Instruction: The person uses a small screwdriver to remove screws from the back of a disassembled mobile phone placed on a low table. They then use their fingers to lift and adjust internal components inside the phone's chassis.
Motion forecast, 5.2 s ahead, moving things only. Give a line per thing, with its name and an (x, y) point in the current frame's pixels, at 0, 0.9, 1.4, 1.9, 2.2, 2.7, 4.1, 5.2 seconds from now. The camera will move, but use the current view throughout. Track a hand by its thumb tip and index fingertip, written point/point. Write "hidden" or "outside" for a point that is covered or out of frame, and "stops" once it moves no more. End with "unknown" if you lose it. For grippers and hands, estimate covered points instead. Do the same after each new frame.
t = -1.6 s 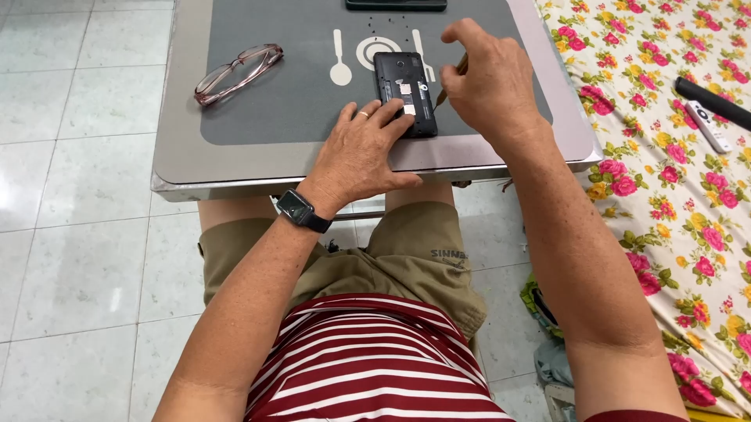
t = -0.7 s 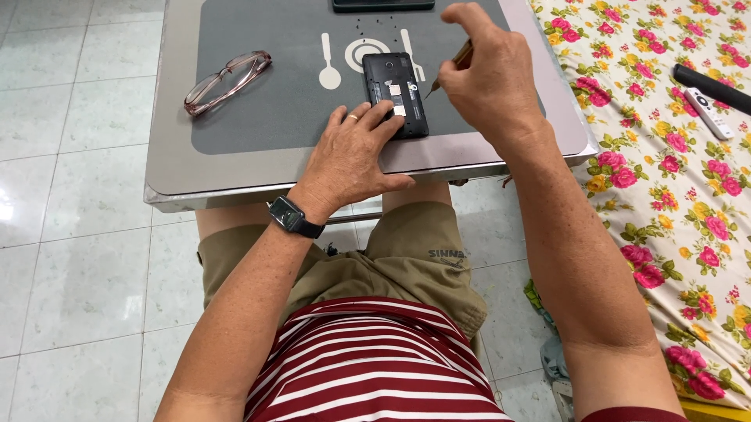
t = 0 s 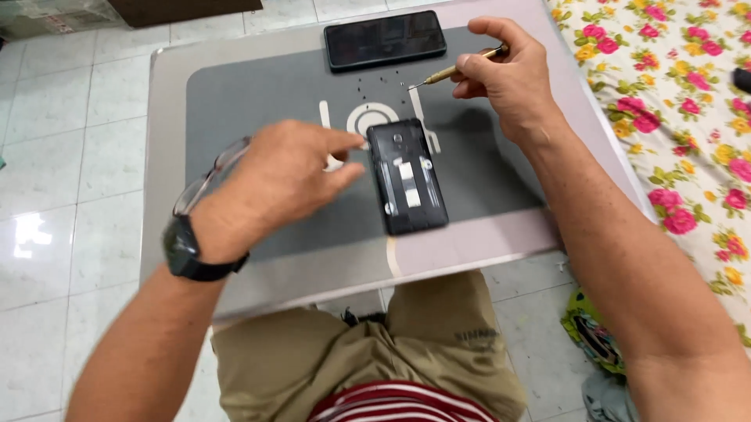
small brass screwdriver: (458, 69) (451, 67) (456, 67) (467, 65) (470, 89) hidden (436, 220) hidden
left hand: (363, 171)/(363, 142) (399, 87)/(399, 100) (398, 88)/(393, 103) (410, 74)/(392, 89) (372, 21)/(327, 40) (382, 260)/(374, 209) (402, 291)/(383, 212) (409, 300)/(393, 205)
right hand: (459, 62)/(468, 28) (450, 62)/(454, 31) (451, 59)/(458, 30) (472, 46)/(472, 34) (492, 62)/(489, 65) (551, 98)/(553, 102) (416, 198)/(400, 191) (404, 169)/(396, 150)

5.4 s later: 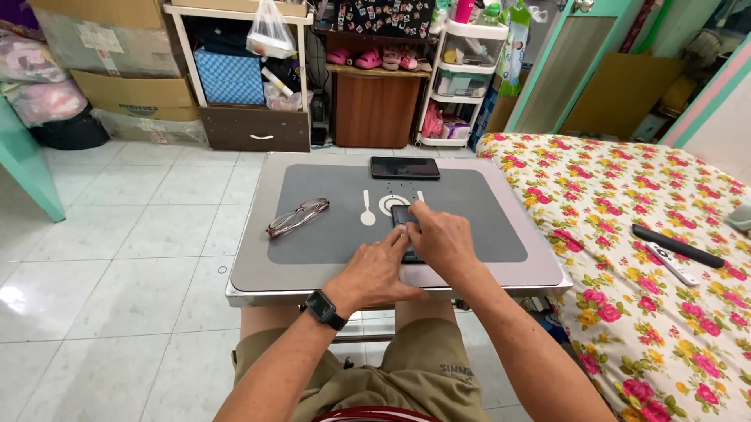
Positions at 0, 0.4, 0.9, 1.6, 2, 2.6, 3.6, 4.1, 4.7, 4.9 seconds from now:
left hand: (428, 298)/(414, 235) (413, 303)/(409, 251) (412, 305)/(409, 252) (407, 300)/(407, 249) (408, 302)/(407, 249) (404, 304)/(407, 248) stops

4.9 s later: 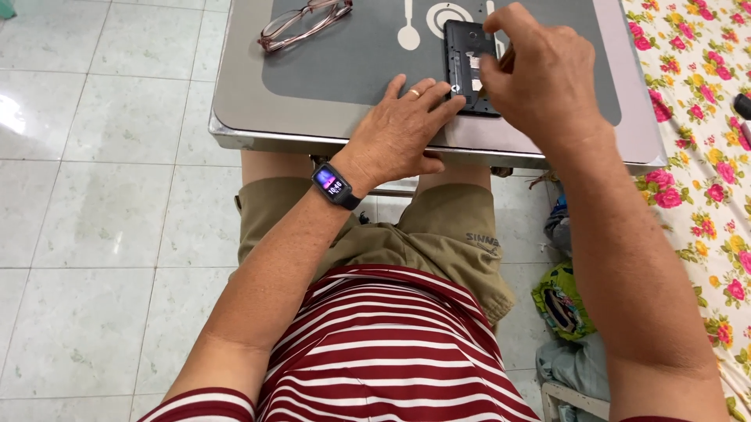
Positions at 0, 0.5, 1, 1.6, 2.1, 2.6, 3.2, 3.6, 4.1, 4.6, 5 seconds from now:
small brass screwdriver: (505, 59) (504, 67) (511, 61) (502, 80) (500, 68) (510, 59) hidden hidden hidden (494, 65) (495, 63)
left hand: (443, 169)/(463, 98) (456, 165)/(463, 99) (455, 164)/(462, 98) (452, 165)/(458, 101) (453, 165)/(458, 100) (454, 164)/(460, 97) (455, 168)/(459, 99) (460, 170)/(460, 102) (460, 168)/(458, 101) stops
right hand: (489, 58)/(490, 34) (497, 65)/(485, 35) (496, 57)/(493, 33) (506, 49)/(505, 46) (505, 55)/(495, 43) (504, 63)/(493, 30) (491, 66)/(483, 28) (485, 72)/(491, 44) (490, 68)/(488, 42) (494, 65)/(487, 45) (494, 62)/(487, 40)

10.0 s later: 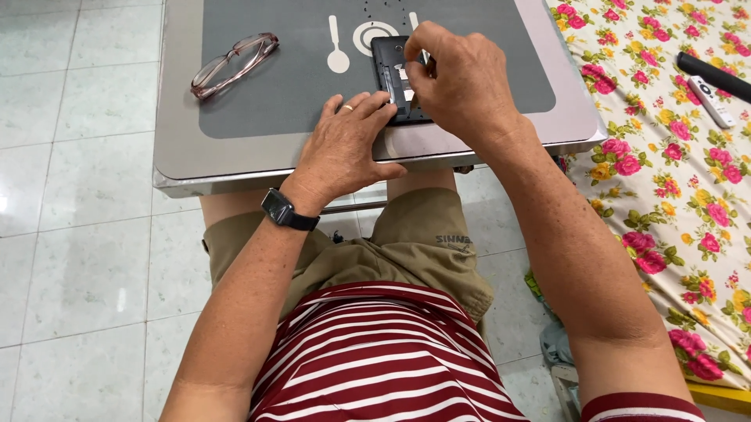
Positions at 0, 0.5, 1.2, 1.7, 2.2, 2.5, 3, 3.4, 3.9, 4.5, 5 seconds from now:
right hand: (422, 62)/(415, 59) (417, 55)/(408, 52) (418, 68)/(410, 56) (416, 71)/(407, 58) (414, 63)/(407, 53) (415, 65)/(408, 52) (420, 79)/(399, 40) (408, 78)/(402, 42) (407, 76)/(404, 44) (419, 77)/(403, 37) (413, 66)/(409, 50)

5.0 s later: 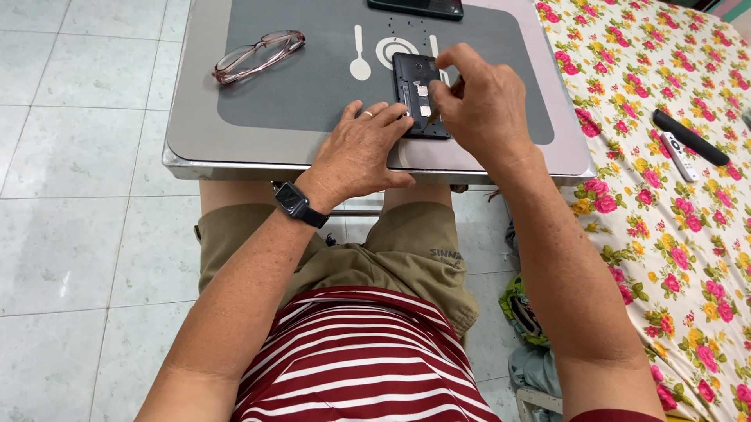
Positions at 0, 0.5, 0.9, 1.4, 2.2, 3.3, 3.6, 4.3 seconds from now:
right hand: (441, 84)/(441, 70) (444, 92)/(437, 62) (439, 95)/(430, 63) (440, 91)/(436, 62) (439, 91)/(451, 85) (438, 102)/(428, 65) (435, 99)/(426, 69) (434, 94)/(425, 67)

